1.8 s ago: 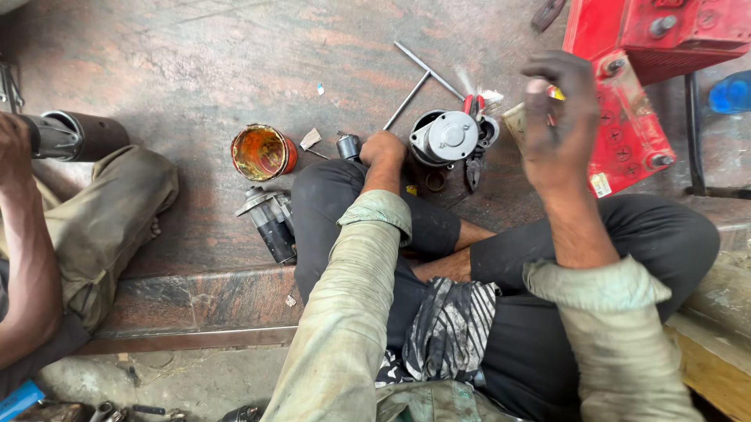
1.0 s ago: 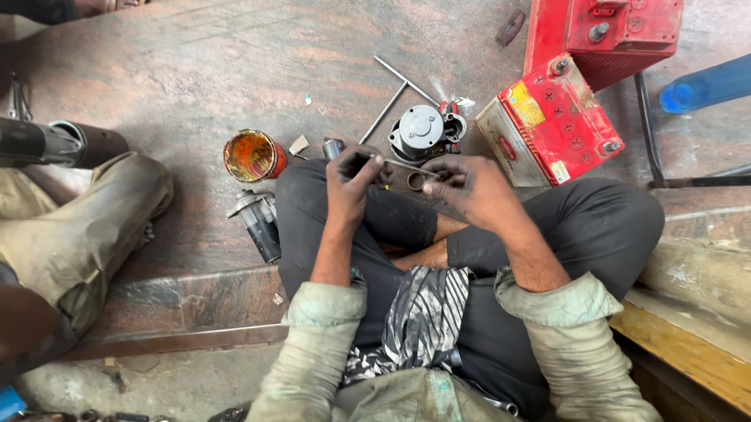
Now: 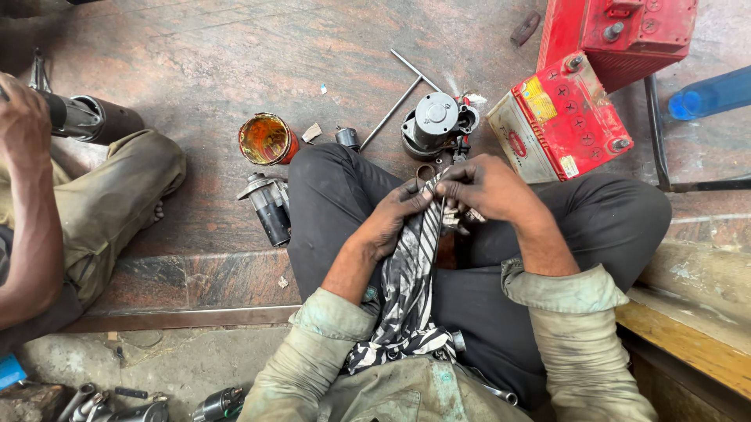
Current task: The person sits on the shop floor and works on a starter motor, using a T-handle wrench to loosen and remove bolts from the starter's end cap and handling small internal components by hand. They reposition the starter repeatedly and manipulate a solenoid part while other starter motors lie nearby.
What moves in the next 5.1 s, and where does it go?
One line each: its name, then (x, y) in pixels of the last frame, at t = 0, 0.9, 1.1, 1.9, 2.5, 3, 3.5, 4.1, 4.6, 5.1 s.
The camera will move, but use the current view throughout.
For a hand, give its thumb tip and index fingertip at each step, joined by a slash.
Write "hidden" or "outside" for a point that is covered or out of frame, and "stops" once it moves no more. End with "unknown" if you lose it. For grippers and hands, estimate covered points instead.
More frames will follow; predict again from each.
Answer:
starter motor with silver end cap: (434, 121) (434, 121) (434, 121) (439, 113) (446, 118) (446, 128) (461, 134) (467, 134) stops
long thin bolt: (441, 209) (434, 103) (439, 97) hidden hidden hidden hidden hidden hidden hidden
black and white patterned cloth: (411, 279) (415, 329) (523, 365) stops
left hand: (429, 194)/(435, 194) (463, 351)/(484, 326) (428, 167)/(431, 167) (439, 135)/(412, 97) (451, 147)/(427, 109) (455, 157)/(428, 122) (461, 167)/(438, 132) (466, 167)/(442, 132) stops
right hand: (443, 188)/(443, 187) (449, 71)/(456, 72) (453, 67)/(456, 65) (472, 111)/(460, 91) (471, 118)/(478, 106) (464, 122)/(484, 115) (492, 149)/(490, 133) (479, 148)/(506, 144) (495, 147)/(501, 137) (492, 157)/(498, 141)

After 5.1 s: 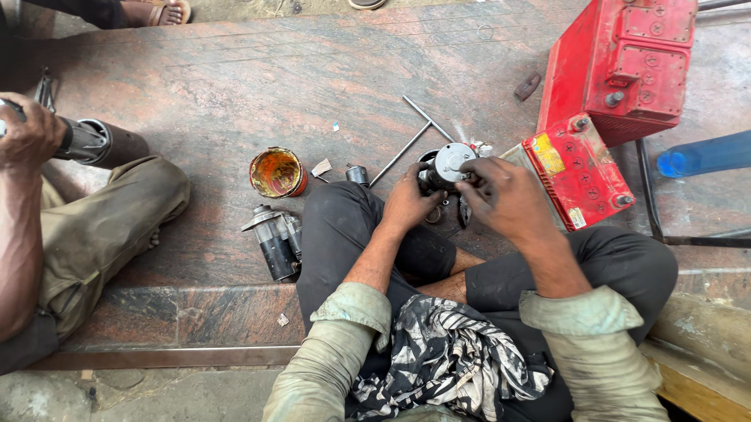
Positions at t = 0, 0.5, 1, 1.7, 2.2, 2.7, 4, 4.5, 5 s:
right hand: (459, 187)/(465, 173) (462, 168)/(478, 177) (458, 169)/(477, 177) (459, 180)/(481, 177) (460, 181)/(477, 179) (461, 175)/(475, 177) (466, 188)/(483, 178) (467, 181)/(486, 178) (469, 181)/(485, 183)

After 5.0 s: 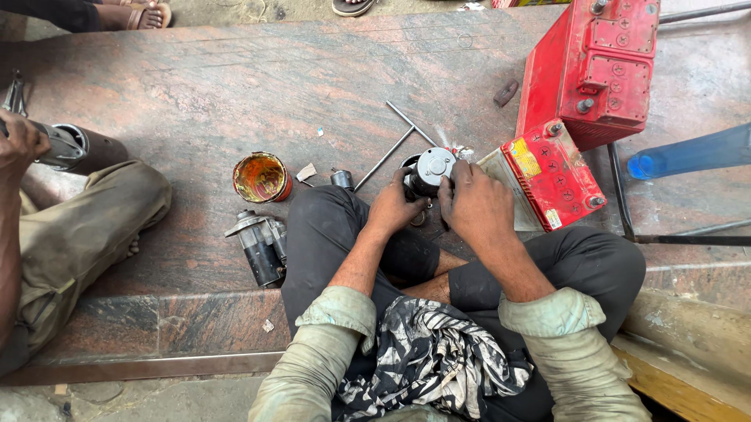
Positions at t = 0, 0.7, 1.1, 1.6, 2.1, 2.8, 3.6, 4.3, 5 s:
starter motor with silver end cap: (432, 171) (439, 177) (439, 187) (439, 187) (439, 187) (439, 187) (473, 166) stops
long thin bolt: (309, 184) (309, 184) (309, 184) (309, 184) (297, 189) (275, 198) (488, 212) (505, 121) (491, 126)
black and white patterned cloth: (434, 356) (434, 356) (434, 356) outside outside outside (506, 346) stops
left hand: (427, 203)/(406, 168) (429, 235)/(412, 197) (272, 374)/(262, 370) (302, 310)/(297, 302) (318, 215)/(322, 211) (242, 215)/(227, 203) (455, 196)/(449, 176) (468, 126)/(467, 126) (477, 134)/(477, 132)
right hand: (444, 182)/(459, 183) (446, 183)/(463, 193) (422, 306)/(423, 294) outside outside outside (519, 224)/(521, 208) (530, 93)/(539, 88) (527, 96)/(532, 82)

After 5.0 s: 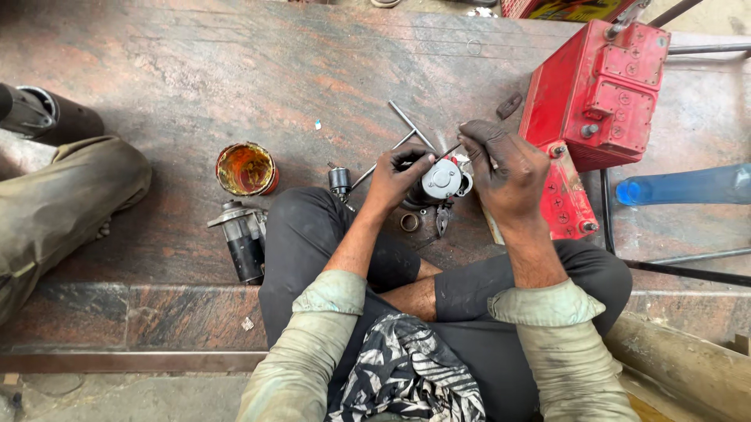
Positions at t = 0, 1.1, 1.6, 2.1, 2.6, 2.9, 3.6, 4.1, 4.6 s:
T-handle wrench: (404, 141) (404, 141) (404, 141) (404, 141) (404, 141) (404, 141) (421, 157) (482, 126) (652, 224)
starter motor with silver end cap: (438, 182) (432, 180) (443, 184) (442, 191) (459, 187) (462, 187) (464, 180) (466, 188) (474, 186)
left hand: (430, 161)/(431, 158) (429, 147)/(438, 151) (459, 173)/(445, 164) (452, 182)/(460, 172) (454, 171)/(459, 162) (457, 164)/(447, 153) (448, 149)/(449, 137) (464, 160)/(453, 149) (482, 171)/(473, 163)
right hand: (464, 141)/(468, 130) (448, 156)/(468, 161) (503, 198)/(510, 198) (464, 392)/(469, 389) (515, 322)/(517, 314) (448, 108)/(446, 101) (415, 129)/(413, 126) (505, 107)/(498, 108) (656, 259)/(668, 244)

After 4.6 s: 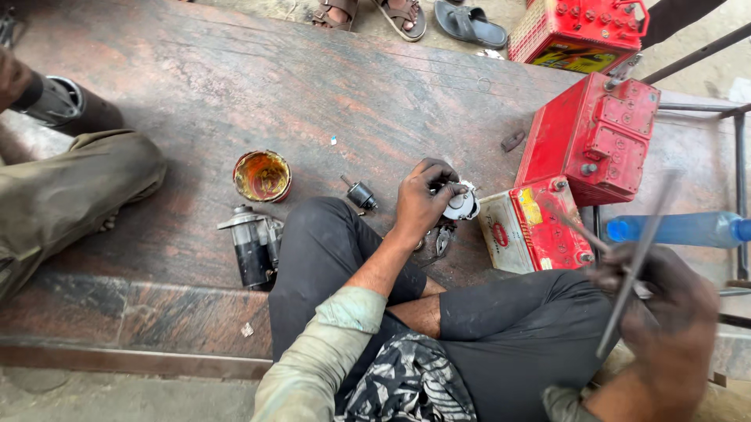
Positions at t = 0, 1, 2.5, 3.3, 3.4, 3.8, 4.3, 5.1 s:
T-handle wrench: (616, 256) (570, 112) (546, 140) (541, 101) (551, 123) (556, 125) (566, 125) (538, 138)
left hand: (461, 187)/(454, 179) (451, 181)/(456, 171) (451, 182)/(466, 172) (448, 183)/(472, 166) (450, 184)/(472, 168) (461, 179)/(470, 171) (460, 185)/(466, 174) (454, 191)/(478, 172)
right hand: (605, 272)/(616, 260) (616, 94)/(595, 91) (502, 165)/(507, 139) (500, 165)/(497, 137) (501, 157)/(505, 142) (502, 164)/(507, 137) (522, 152)/(517, 144) (502, 167)/(494, 160)

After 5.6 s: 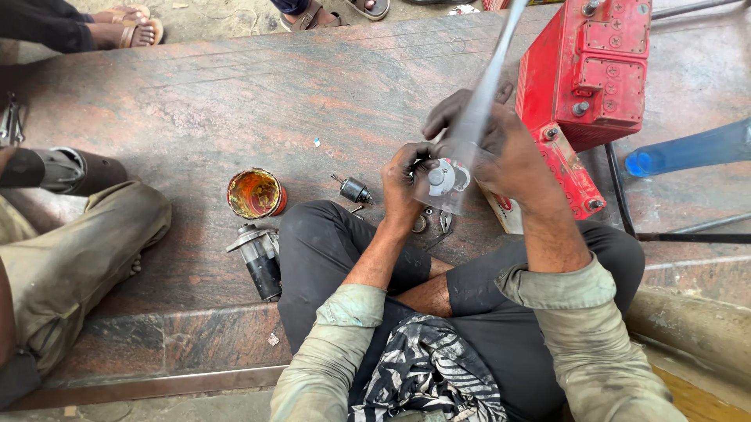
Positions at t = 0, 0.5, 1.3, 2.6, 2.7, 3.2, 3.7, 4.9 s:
T-handle wrench: (465, 117) (490, 89) (486, 109) (464, 91) (471, 91) (470, 81) (562, 103) (572, 113)
left hand: (427, 162)/(435, 148) (436, 166)/(430, 152) (436, 160)/(439, 146) (423, 164)/(439, 138) (424, 159)/(432, 133) (426, 163)/(440, 142) (427, 161)/(422, 153) (451, 198)/(448, 183)
right hand: (437, 149)/(439, 131) (451, 138)/(463, 118) (453, 141)/(449, 134) (438, 143)/(434, 120) (436, 137)/(432, 127) (449, 126)/(442, 116) (501, 139)/(495, 143) (508, 150)/(497, 149)

